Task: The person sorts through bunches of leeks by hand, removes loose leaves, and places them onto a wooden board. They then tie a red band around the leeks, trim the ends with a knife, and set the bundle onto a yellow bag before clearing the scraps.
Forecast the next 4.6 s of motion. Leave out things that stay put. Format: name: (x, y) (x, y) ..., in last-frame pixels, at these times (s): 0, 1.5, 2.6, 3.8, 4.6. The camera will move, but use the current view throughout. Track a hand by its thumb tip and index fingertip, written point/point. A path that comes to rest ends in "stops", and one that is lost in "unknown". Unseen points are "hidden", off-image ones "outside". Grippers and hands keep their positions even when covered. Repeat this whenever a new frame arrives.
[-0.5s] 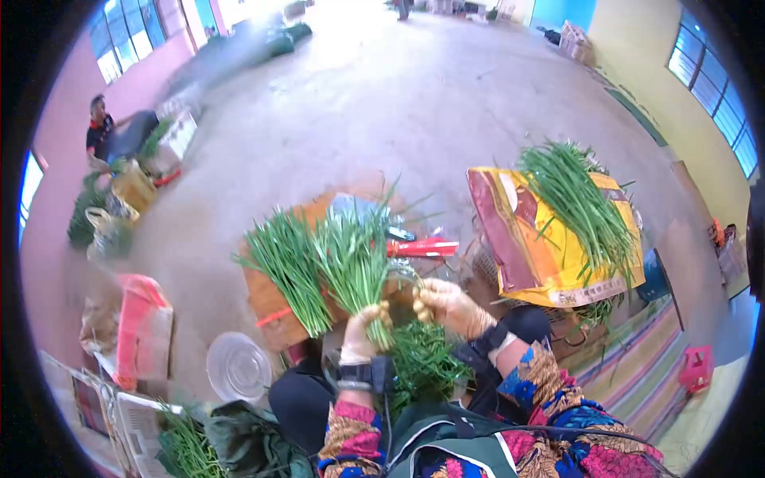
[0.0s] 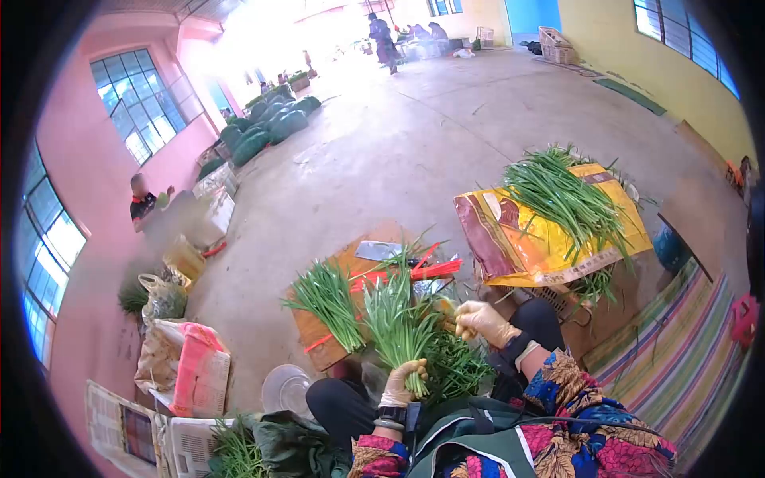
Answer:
bunch of green leeks: (398, 331) (390, 330) (384, 342) (386, 332) (402, 322)
right hand: (459, 319)/(456, 318) (451, 350)/(448, 343) (382, 334)/(373, 326) (273, 412)/(270, 410) (434, 341)/(427, 356)

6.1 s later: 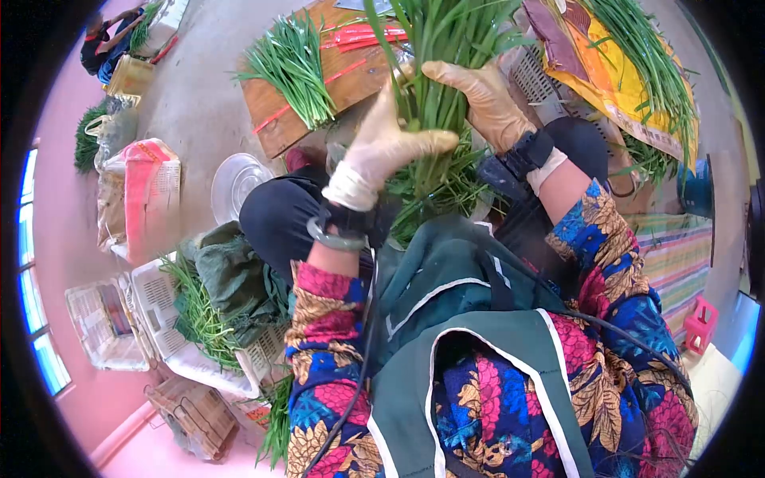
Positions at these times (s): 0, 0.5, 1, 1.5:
bunch of green leeks: (442, 74) outside (336, 23) (346, 63)
left hand: (455, 142)/(420, 73) (361, 11)/outside (360, 32)/(351, 30) (344, 72)/(364, 65)
right hand: (436, 70)/(425, 59) (343, 24)/(346, 10) (329, 18)/(328, 20) (346, 90)/(358, 66)

